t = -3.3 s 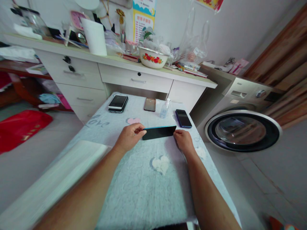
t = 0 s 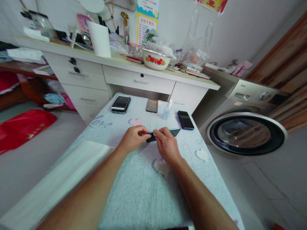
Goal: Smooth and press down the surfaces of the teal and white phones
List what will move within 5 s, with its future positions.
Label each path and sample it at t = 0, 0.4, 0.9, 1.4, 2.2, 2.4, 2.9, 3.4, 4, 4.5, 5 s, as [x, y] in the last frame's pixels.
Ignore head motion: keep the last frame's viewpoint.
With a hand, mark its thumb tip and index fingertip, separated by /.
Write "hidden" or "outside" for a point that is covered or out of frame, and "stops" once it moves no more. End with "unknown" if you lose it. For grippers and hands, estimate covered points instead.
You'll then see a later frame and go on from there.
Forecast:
right hand: [157, 136]/[151, 133] [155, 137]/[148, 133] [153, 139]/[147, 134] [160, 137]/[154, 133] [161, 136]/[156, 132] [161, 136]/[156, 132] [155, 137]/[150, 134] [155, 137]/[150, 134] [160, 136]/[154, 132] [172, 132]/[167, 128] [178, 129]/[174, 126]

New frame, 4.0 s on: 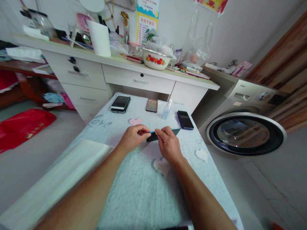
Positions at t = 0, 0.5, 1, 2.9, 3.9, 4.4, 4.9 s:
left hand: [151, 135]/[150, 134] [151, 134]/[149, 134] [150, 134]/[149, 134] [150, 135]/[150, 135] [147, 131]/[147, 133] [145, 130]/[145, 131] [145, 129]/[144, 130]
right hand: [159, 136]/[153, 132] [171, 131]/[167, 128] [178, 129]/[174, 126] [177, 131]/[174, 133] [175, 131]/[172, 132] [174, 132]/[171, 133] [173, 132]/[170, 134]

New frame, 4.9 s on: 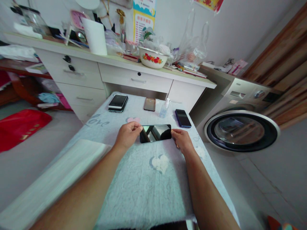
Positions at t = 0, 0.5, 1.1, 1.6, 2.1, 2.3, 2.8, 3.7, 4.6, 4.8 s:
teal smartphone: [156, 133] [156, 132] [157, 132] [157, 132] [163, 127] [165, 126] [163, 127] [156, 129] [159, 128] [160, 128]
left hand: [143, 128]/[142, 129] [142, 127]/[142, 128] [143, 127]/[142, 127] [142, 128]/[143, 127] [146, 129]/[146, 128] [148, 130]/[149, 129] [147, 132]/[150, 132] [155, 131]/[156, 125] stops
right hand: [171, 130]/[168, 132] [171, 130]/[169, 131] [172, 129]/[170, 129] [172, 130]/[169, 132] [183, 124]/[179, 122] [185, 123]/[182, 120] [181, 123]/[176, 118] [165, 129]/[159, 120] [173, 129]/[167, 120] [170, 130]/[166, 120]

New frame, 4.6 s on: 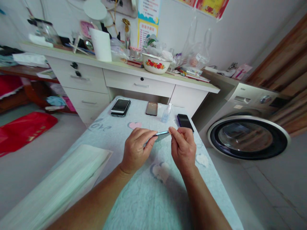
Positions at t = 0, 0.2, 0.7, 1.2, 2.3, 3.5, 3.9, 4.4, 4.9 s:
left hand: [155, 138]/[158, 133] [155, 138]/[158, 133] [155, 138]/[158, 133] [155, 138]/[157, 133] [153, 136]/[155, 132] [154, 136]/[155, 132] [154, 141]/[155, 140] [151, 148]/[151, 146] [153, 143]/[155, 141]
right hand: [175, 137]/[169, 128] [172, 138]/[167, 128] [172, 138]/[167, 128] [177, 135]/[172, 127] [172, 134]/[169, 128] [175, 134]/[171, 131] [174, 135]/[168, 133] [165, 139]/[160, 139] [165, 139]/[159, 138]

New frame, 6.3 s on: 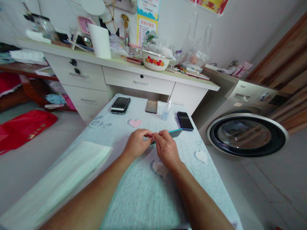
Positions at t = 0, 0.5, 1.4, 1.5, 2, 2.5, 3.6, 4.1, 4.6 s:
right hand: [156, 139]/[151, 138] [167, 135]/[162, 133] [167, 134]/[161, 133] [169, 134]/[163, 132] [164, 135]/[158, 134] [168, 134]/[163, 132] stops

